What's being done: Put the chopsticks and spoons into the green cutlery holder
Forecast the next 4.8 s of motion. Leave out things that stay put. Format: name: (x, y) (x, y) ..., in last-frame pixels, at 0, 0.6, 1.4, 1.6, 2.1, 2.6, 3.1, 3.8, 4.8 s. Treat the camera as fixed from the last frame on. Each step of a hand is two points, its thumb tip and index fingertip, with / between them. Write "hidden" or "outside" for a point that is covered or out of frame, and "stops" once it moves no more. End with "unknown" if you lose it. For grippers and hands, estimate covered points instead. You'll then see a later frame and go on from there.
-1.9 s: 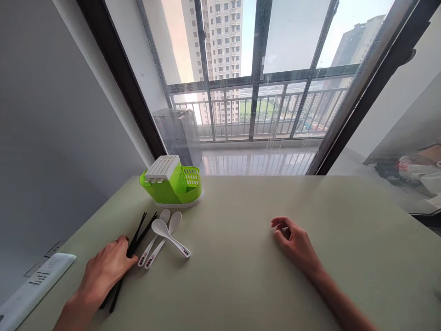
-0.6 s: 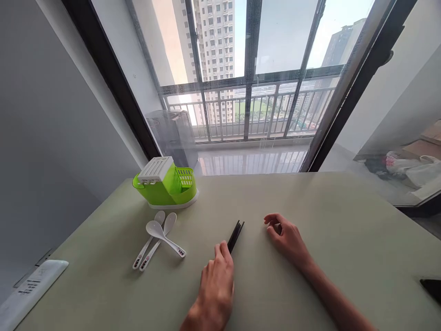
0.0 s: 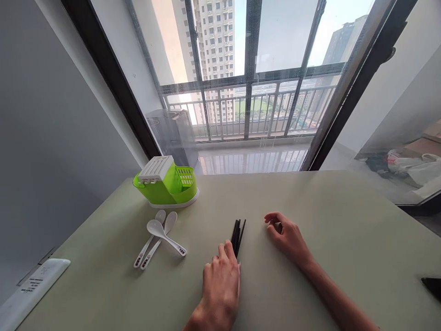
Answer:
green cutlery holder: (166, 185) (166, 185) (166, 185) (166, 185) (166, 185) (166, 185) (166, 185) (166, 185) (176, 186)
bunch of white spoons: (158, 237) (161, 232) (170, 231) (186, 228) (257, 230) (269, 240) (267, 242) (270, 239) (277, 265)
pair of black chopsticks: (236, 248) (228, 273) stops
left hand: (233, 265)/(231, 247) (174, 239)/(170, 247) (166, 243)/(162, 238) (179, 243)/(179, 236) (248, 247)/(249, 236) (269, 280)/(268, 242) (270, 273)/(269, 247) (275, 272)/(272, 260) (176, 171)/(176, 167)
right hand: (271, 225)/(265, 222) (270, 226)/(265, 221) (271, 226)/(266, 222) (271, 226)/(265, 222) (263, 226)/(259, 208) (262, 221)/(260, 216) (263, 222)/(259, 219) (262, 227)/(256, 226) (260, 229)/(257, 227)

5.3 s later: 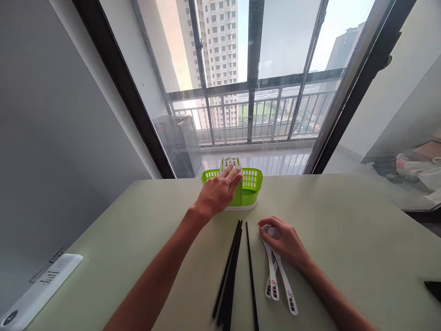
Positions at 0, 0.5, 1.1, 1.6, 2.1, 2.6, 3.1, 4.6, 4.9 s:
green cutlery holder: (233, 187) (254, 190) stops
left hand: (241, 177)/(242, 171) (265, 185)/(266, 175) (200, 206)/(206, 209) (204, 213)/(206, 223) (205, 214)/(207, 225) (205, 215)/(207, 225) (206, 217)/(209, 227) (210, 221)/(212, 230) (210, 221)/(212, 230)
right hand: (262, 230)/(259, 228) (264, 229)/(261, 227) (273, 219)/(270, 218) (282, 214)/(279, 214) (283, 218)/(281, 220) (290, 220)/(287, 227) (278, 208)/(277, 192) (275, 219)/(273, 201) (277, 219)/(273, 208)

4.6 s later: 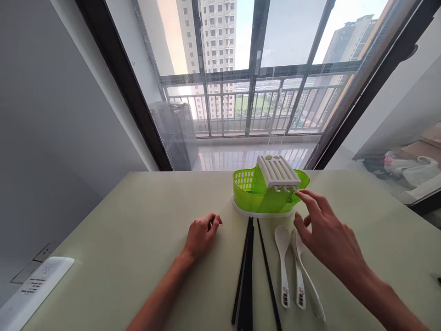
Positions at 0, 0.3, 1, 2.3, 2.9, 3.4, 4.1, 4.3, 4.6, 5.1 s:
pair of black chopsticks: hidden hidden hidden (265, 262) (263, 275) (267, 285) (265, 283) (264, 283) (267, 275) (251, 230)
left hand: (220, 217)/(221, 227) (219, 217)/(221, 227) (220, 218)/(221, 227) (220, 218)/(222, 227) (220, 218)/(221, 227) (220, 221)/(222, 229) (222, 225)/(224, 233) (224, 225)/(225, 234) (231, 227)/(233, 239) (251, 259)/(260, 261)
right hand: (296, 216)/(293, 197) (294, 216)/(288, 203) (266, 265)/(272, 274) (267, 265)/(272, 279) (266, 284)/(269, 295) (273, 306)/(272, 304) (272, 298)/(270, 302) (270, 293)/(269, 298) (265, 276)/(270, 290) (251, 240)/(257, 252)

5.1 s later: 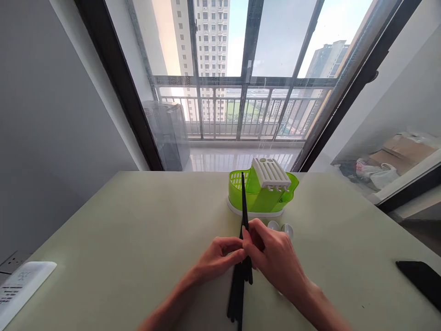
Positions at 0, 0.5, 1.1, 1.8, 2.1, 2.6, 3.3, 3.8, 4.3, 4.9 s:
pair of black chopsticks: (246, 226) (243, 215) (238, 215) (239, 216) (248, 196) (252, 164) (247, 168) stops
pair of black chopsticks: hidden hidden hidden hidden hidden hidden hidden (240, 269) (246, 271) (250, 273)
left hand: (247, 252)/(254, 255) (237, 237)/(238, 235) (233, 235)/(235, 232) (233, 236)/(235, 236) (235, 235)/(234, 236) (229, 227)/(232, 237) stops
right hand: (246, 234)/(252, 245) (237, 214)/(244, 222) (237, 208)/(237, 215) (245, 195)/(246, 201) (262, 161)/(264, 169) (259, 132)/(262, 140) (245, 173)/(245, 171) (256, 258)/(256, 266) (248, 276)/(256, 283) (250, 278)/(258, 287)

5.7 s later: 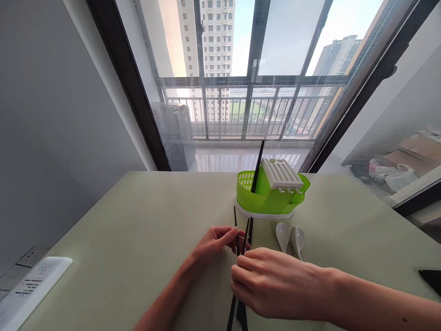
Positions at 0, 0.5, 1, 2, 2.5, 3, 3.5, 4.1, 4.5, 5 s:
pair of black chopsticks: (239, 261) (235, 240) (223, 234) (236, 211) (240, 201) (265, 157) (257, 169) stops
left hand: (239, 229)/(248, 241) (238, 234)/(228, 248) (218, 216)/(222, 218) (236, 224)/(237, 219) (237, 225)/(236, 222) (226, 215)/(226, 216) (228, 216)/(230, 222) (228, 216)/(231, 223) (228, 216)/(231, 224) (232, 220)/(236, 229)
right hand: (241, 283)/(252, 293) (237, 268)/(245, 276) (226, 213)/(226, 201) (240, 205)/(241, 209) (248, 176)/(250, 184) (278, 122)/(278, 132) (258, 146)/(259, 147) (257, 233)/(254, 238) (253, 252)/(254, 258) (254, 243)/(257, 253)

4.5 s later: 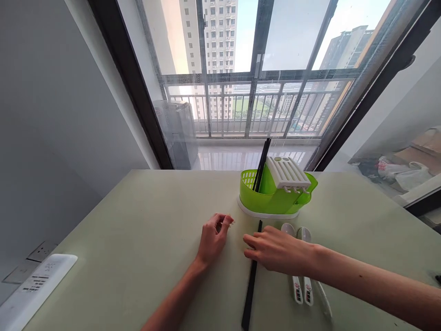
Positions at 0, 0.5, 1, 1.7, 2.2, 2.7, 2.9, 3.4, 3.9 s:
pair of black chopsticks: (253, 272) (252, 266) (256, 228) (249, 221) (275, 172) (266, 160) (262, 165) stops
left hand: (231, 216)/(235, 223) (236, 220)/(239, 229) (249, 236)/(253, 242) (251, 239)/(254, 236) (248, 236)/(250, 234) (247, 233)/(247, 235) (247, 232)/(247, 236) stops
right hand: (257, 253)/(258, 259) (259, 244)/(262, 254) (265, 221)/(271, 225) (247, 213)/(253, 217) (289, 144)/(291, 156) (272, 137)/(276, 145) (260, 149)/(265, 155) (268, 148)/(269, 146) (305, 224)/(306, 228)

